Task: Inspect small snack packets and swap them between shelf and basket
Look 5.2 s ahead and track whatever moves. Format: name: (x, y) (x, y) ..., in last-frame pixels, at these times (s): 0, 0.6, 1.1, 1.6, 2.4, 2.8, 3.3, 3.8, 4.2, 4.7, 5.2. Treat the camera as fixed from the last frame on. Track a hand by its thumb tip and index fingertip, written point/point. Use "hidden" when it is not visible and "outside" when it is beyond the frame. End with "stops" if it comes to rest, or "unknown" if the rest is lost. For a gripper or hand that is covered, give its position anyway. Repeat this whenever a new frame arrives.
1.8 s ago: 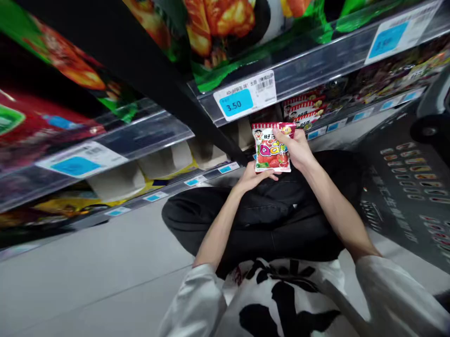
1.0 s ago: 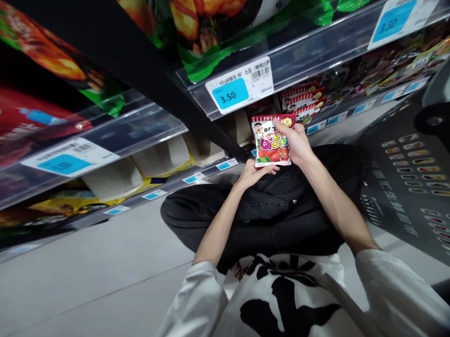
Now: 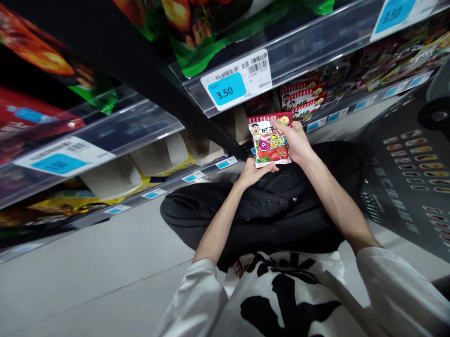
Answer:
red and white strawberry gummy packet: (271, 140) (270, 141) (270, 141) (271, 141) (270, 141) (272, 138) (267, 135) (267, 128) (267, 129) (298, 145) (299, 164)
left hand: (276, 164)/(276, 167) (276, 164)/(276, 167) (276, 164)/(276, 167) (276, 164)/(276, 167) (277, 166)/(276, 167) (272, 163)/(271, 169) (262, 158)/(255, 169) (262, 150)/(260, 154) (259, 148)/(258, 150) (273, 166)/(275, 164) (287, 190)/(297, 190)
right hand: (270, 115)/(269, 121) (269, 115)/(269, 121) (270, 112)/(270, 120) (269, 115)/(268, 119) (266, 119)/(270, 127) (273, 114)/(275, 121) (277, 112)/(277, 120) (279, 110)/(277, 117) (285, 104)/(277, 116) (303, 96)/(286, 112) (290, 99)/(274, 112)

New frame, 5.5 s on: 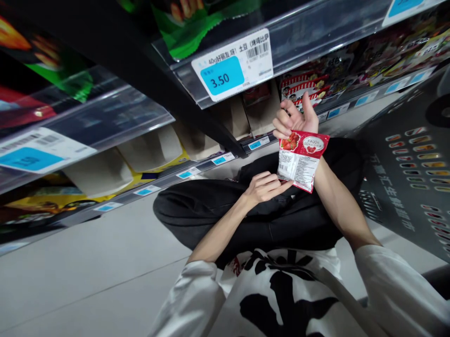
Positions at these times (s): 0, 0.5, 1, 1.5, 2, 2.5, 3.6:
red and white strawberry gummy packet: (301, 159) (305, 159) (304, 159) (284, 158) (261, 139) (264, 133) (261, 133)
left hand: (282, 186)/(293, 184) (283, 185)/(293, 185) (282, 185)/(292, 186) (280, 181)/(281, 180) (251, 157)/(250, 147) (250, 153)/(246, 137) (264, 158)/(241, 140)
right hand: (299, 88)/(277, 102) (325, 94)/(295, 103) (316, 88)/(293, 109) (293, 91)/(273, 123) (269, 112)/(270, 117) (274, 111)/(283, 109) (258, 136)/(259, 127)

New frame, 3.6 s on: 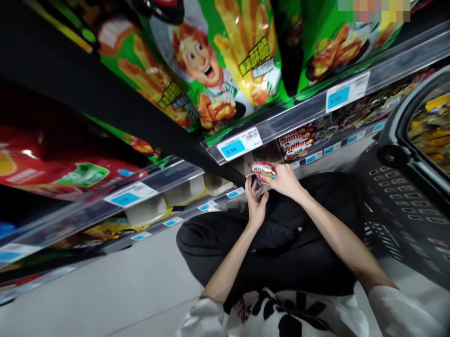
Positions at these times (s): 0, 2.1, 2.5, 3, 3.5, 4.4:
left hand: (267, 192)/(248, 178) (262, 139)/(262, 130) (272, 155)/(273, 150) (267, 153)/(270, 146) (270, 180)/(277, 167) (250, 201)/(254, 195)
right hand: (261, 175)/(262, 167) (273, 191)/(273, 180) (271, 188)/(268, 177) (272, 190)/(268, 180) (268, 188)/(267, 183) (269, 220)/(263, 204)

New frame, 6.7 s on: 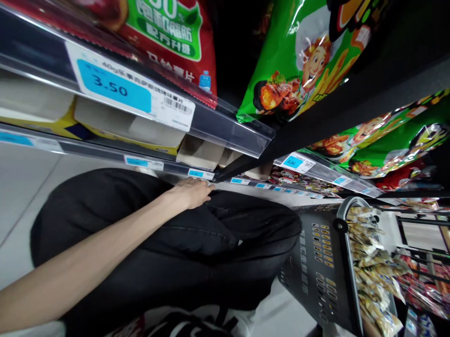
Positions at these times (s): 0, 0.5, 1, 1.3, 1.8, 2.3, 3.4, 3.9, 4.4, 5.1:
red and white strawberry gummy packet: hidden hidden hidden (410, 267) (342, 249) (271, 215) (248, 197) (241, 203) (244, 194) (246, 196)

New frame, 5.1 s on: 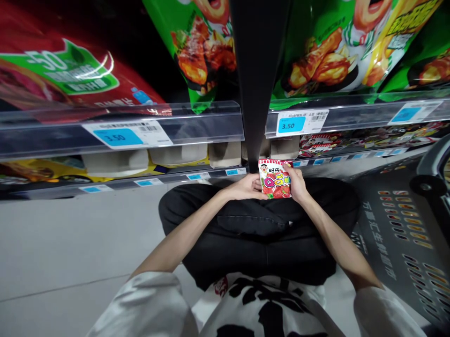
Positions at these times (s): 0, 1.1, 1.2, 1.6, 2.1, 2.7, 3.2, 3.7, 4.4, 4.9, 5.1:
red and white strawberry gummy packet: (275, 179) (274, 181) (274, 181) (274, 182) (280, 172) (286, 170) stops
left hand: (268, 200)/(273, 184) (263, 205)/(274, 181) (263, 205)/(274, 181) (260, 206)/(273, 183) (271, 192)/(267, 175) (280, 190)/(277, 183) (279, 186)/(269, 186) (278, 187)/(270, 185) (278, 188)/(265, 191) (279, 187)/(269, 187) (279, 186)/(268, 185)
right hand: (283, 164)/(281, 176) (284, 163)/(279, 174) (284, 163)/(279, 175) (282, 164)/(281, 178) (292, 158)/(288, 169) (300, 156)/(293, 164) stops

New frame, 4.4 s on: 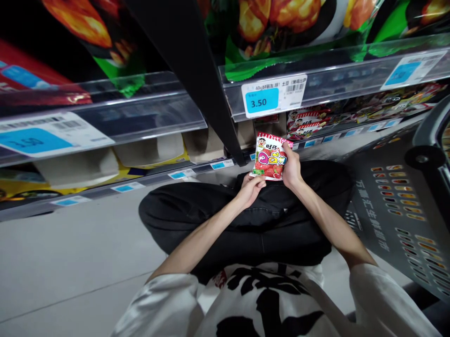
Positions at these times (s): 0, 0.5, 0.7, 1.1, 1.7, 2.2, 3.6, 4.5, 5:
red and white strawberry gummy packet: (271, 156) (271, 156) (272, 155) (273, 154) (265, 160) (258, 165) (276, 156) (277, 157) (279, 159)
left hand: (268, 177)/(254, 182) (268, 176)/(258, 177) (268, 174)/(258, 175) (262, 175)/(255, 162) (260, 177)/(265, 160) (269, 179)/(255, 155) (269, 173)/(264, 166) (271, 176)/(263, 170) (276, 181)/(267, 173)
right hand: (284, 141)/(277, 150) (286, 140)/(278, 148) (286, 140)/(279, 146) (288, 138)/(280, 144) (279, 143)/(266, 147) (261, 156)/(264, 143) (284, 142)/(291, 136) (283, 142)/(290, 142) (282, 143)/(289, 144)

